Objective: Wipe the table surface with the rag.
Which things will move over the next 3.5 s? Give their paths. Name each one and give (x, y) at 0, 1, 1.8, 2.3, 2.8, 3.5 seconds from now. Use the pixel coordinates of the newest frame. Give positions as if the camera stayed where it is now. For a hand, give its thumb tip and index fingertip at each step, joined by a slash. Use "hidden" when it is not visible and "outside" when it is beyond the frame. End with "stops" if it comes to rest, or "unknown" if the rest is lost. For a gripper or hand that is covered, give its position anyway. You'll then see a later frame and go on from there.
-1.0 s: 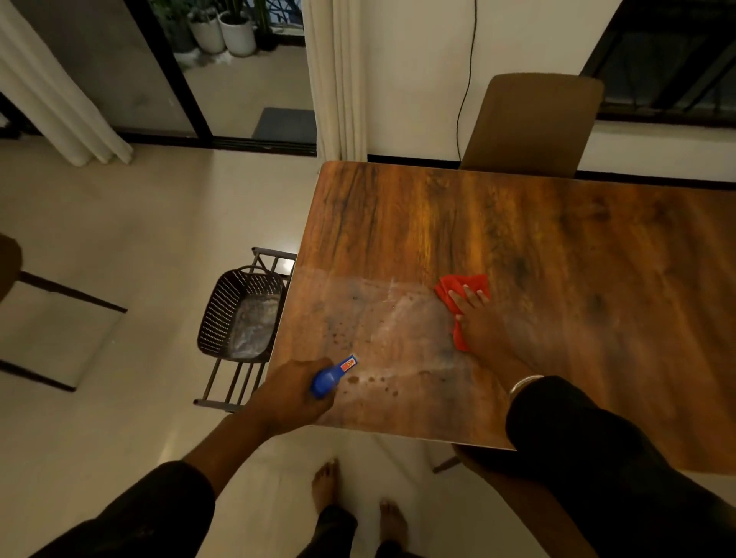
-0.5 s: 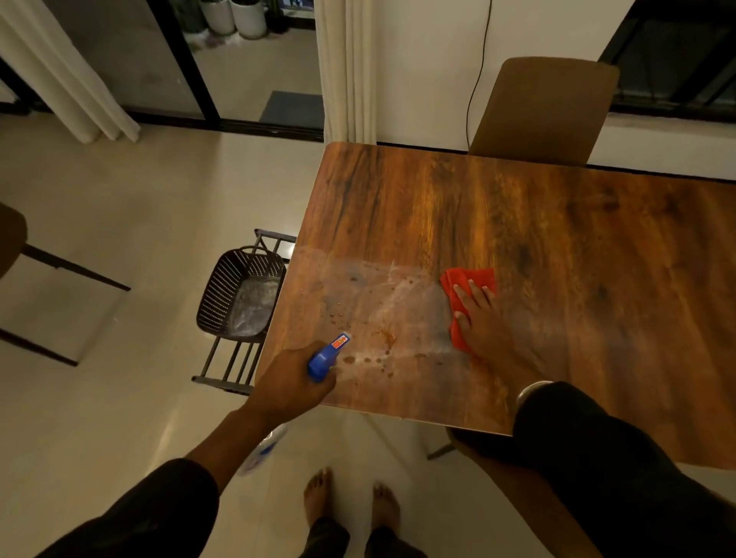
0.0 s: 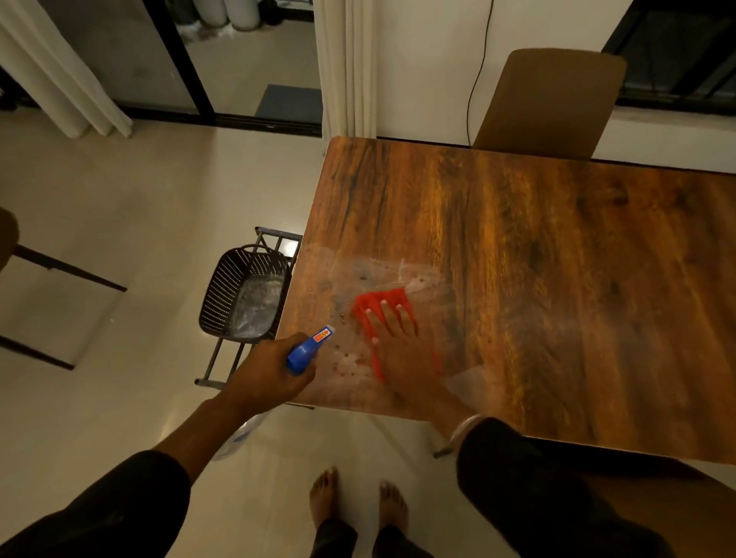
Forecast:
clear spray bottle with blue nozzle: (299, 360) (268, 301) (244, 295) (247, 309) (262, 307) (315, 299)
red rag: (391, 326) (421, 272) (314, 286) (323, 290) (371, 343) (450, 365)
left hand: (316, 367)/(318, 353) (286, 304)/(283, 293) (261, 298)/(261, 284) (265, 309)/(263, 299) (281, 311)/(280, 299) (327, 312)/(333, 296)
right hand: (379, 335)/(377, 306) (400, 272)/(415, 249) (298, 296)/(292, 272) (303, 295)/(307, 271) (356, 353)/(362, 320) (433, 364)/(448, 337)

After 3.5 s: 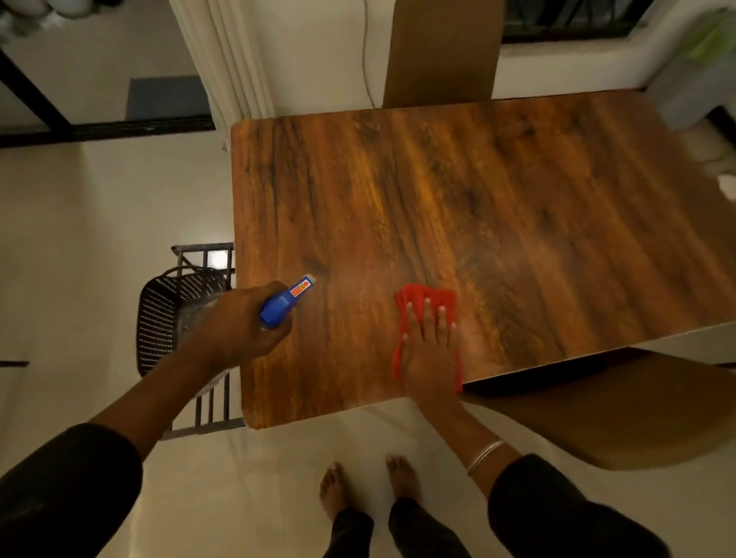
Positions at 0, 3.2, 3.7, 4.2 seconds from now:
clear spray bottle with blue nozzle: (275, 311) (607, 129) (474, 122) (353, 14)
red rag: (428, 331) (572, 225) (543, 216) (463, 24)
left hand: (293, 320)/(294, 301) (621, 134)/(628, 123) (493, 122)/(494, 112) outside/(371, 9)
right hand: (412, 335)/(418, 304) (563, 230)/(546, 220) (525, 216)/(525, 190) (474, 1)/outside

